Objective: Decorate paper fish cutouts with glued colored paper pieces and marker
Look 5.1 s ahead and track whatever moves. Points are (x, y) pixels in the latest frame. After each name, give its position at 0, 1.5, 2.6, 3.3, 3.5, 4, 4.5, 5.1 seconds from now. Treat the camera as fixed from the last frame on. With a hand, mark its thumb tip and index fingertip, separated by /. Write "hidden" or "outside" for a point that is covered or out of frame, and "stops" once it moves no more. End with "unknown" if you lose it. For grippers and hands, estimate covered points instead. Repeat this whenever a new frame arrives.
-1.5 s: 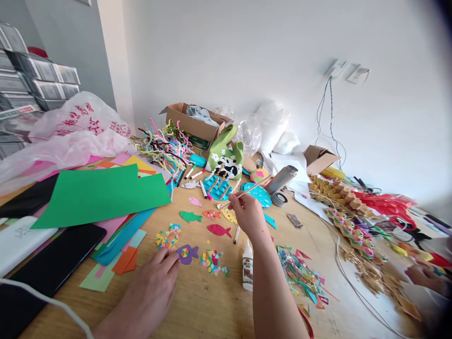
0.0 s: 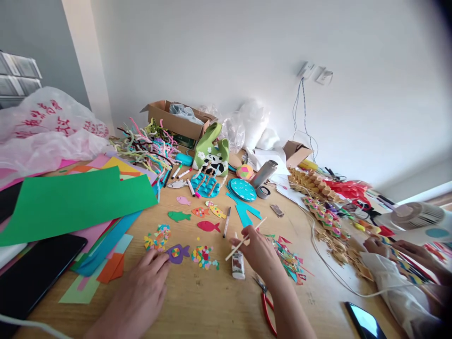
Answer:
thin wooden stick: (246, 238) (190, 235) (183, 237) (182, 236) (184, 234) (184, 234) (186, 235) (188, 236)
small white glue bottle: (238, 260) (190, 245) (186, 246) (183, 245) (185, 244) (185, 244) (187, 245) (188, 246)
right hand: (235, 236)/(241, 236) (185, 247)/(188, 241) (180, 250)/(179, 242) (178, 248)/(179, 242) (177, 248)/(180, 242) (178, 247)/(181, 242) (179, 247)/(183, 243) (180, 246)/(185, 244)

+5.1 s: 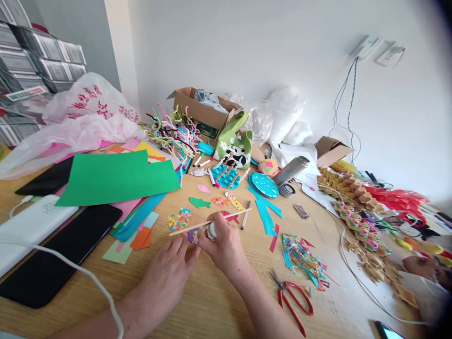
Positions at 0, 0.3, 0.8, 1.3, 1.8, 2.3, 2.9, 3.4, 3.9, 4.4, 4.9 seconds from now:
thin wooden stick: (210, 222) (215, 219) (212, 220) (210, 221) (210, 220) (212, 222) (215, 222) (218, 222) (218, 221) (213, 222) (219, 216)
right hand: (202, 230)/(206, 229) (199, 225)/(211, 225) (195, 227)/(206, 227) (198, 226)/(205, 227) (199, 225)/(205, 226) (201, 225)/(207, 227) (206, 226)/(211, 229) (207, 225)/(211, 228) (208, 225)/(212, 227) (204, 225)/(208, 227) (210, 220)/(213, 221)

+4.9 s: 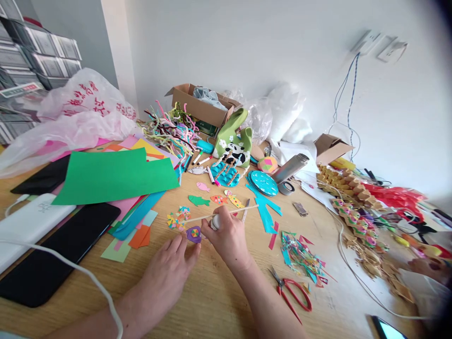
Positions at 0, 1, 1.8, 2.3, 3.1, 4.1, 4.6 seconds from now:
thin wooden stick: (218, 214) (217, 213) (208, 216) (207, 216) (217, 211) (218, 215) (215, 209)
small white glue bottle: (215, 223) (214, 222) (203, 226) (203, 224) (214, 219) (214, 224) (212, 217)
right hand: (208, 219)/(211, 219) (209, 217)/(212, 218) (198, 220)/(201, 221) (197, 219)/(200, 219) (208, 216)/(211, 215) (208, 219)/(212, 220) (207, 213)/(210, 212)

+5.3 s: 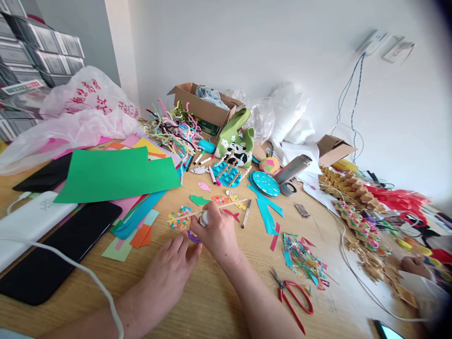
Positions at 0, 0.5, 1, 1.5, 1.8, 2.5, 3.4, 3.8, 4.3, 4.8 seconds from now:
thin wooden stick: (209, 210) (214, 219) (239, 212) (252, 228) (223, 224) (231, 222) (282, 240) (301, 245) (255, 233) (275, 229)
small white glue bottle: (204, 219) (212, 227) (231, 223) (245, 237) (222, 232) (228, 231) (267, 231) (271, 234) (276, 238) (276, 238)
left hand: (179, 261)/(197, 246) (179, 259)/(198, 244) (178, 259)/(199, 244) (177, 259)/(198, 244) (177, 257)/(197, 244) (177, 257)/(197, 244) (174, 255)/(197, 243) (178, 258)/(198, 243) (185, 257)/(191, 244) (188, 255)/(190, 242)
right hand: (197, 215)/(201, 214) (206, 223)/(209, 225) (225, 214)/(232, 218) (239, 229)/(247, 231) (212, 229)/(216, 228) (222, 225)/(227, 225) (272, 233)/(276, 237) (281, 224)/(259, 221) (246, 223)/(237, 224) (247, 224)/(238, 231)

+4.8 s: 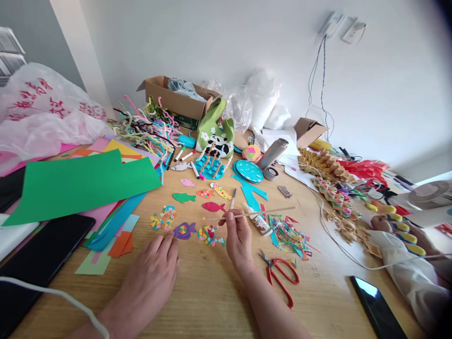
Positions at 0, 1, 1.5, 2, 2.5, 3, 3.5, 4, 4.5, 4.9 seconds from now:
thin wooden stick: (255, 214) (244, 205) (249, 202) (246, 202) (242, 199) (250, 201) (243, 212) (244, 212) (258, 213) (250, 228)
right hand: (228, 213)/(222, 221) (224, 207)/(220, 220) (228, 204)/(223, 217) (226, 205)/(221, 217) (228, 204)/(226, 219) (232, 203)/(229, 219) (231, 212)/(228, 229) (231, 214)/(228, 228) (235, 211)/(226, 219) (225, 217)/(216, 217)

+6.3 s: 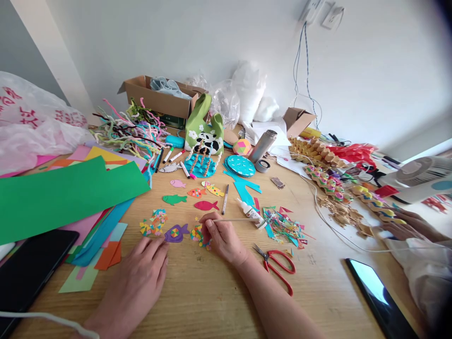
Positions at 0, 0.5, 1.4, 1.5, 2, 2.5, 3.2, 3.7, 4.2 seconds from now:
right hand: (207, 220)/(199, 230) (208, 222)/(204, 235) (209, 226)/(212, 245) (209, 227)/(211, 245) (212, 219)/(205, 233) (204, 225)/(196, 239) (213, 217)/(204, 228) (207, 219)/(199, 231) (209, 215)/(200, 227)

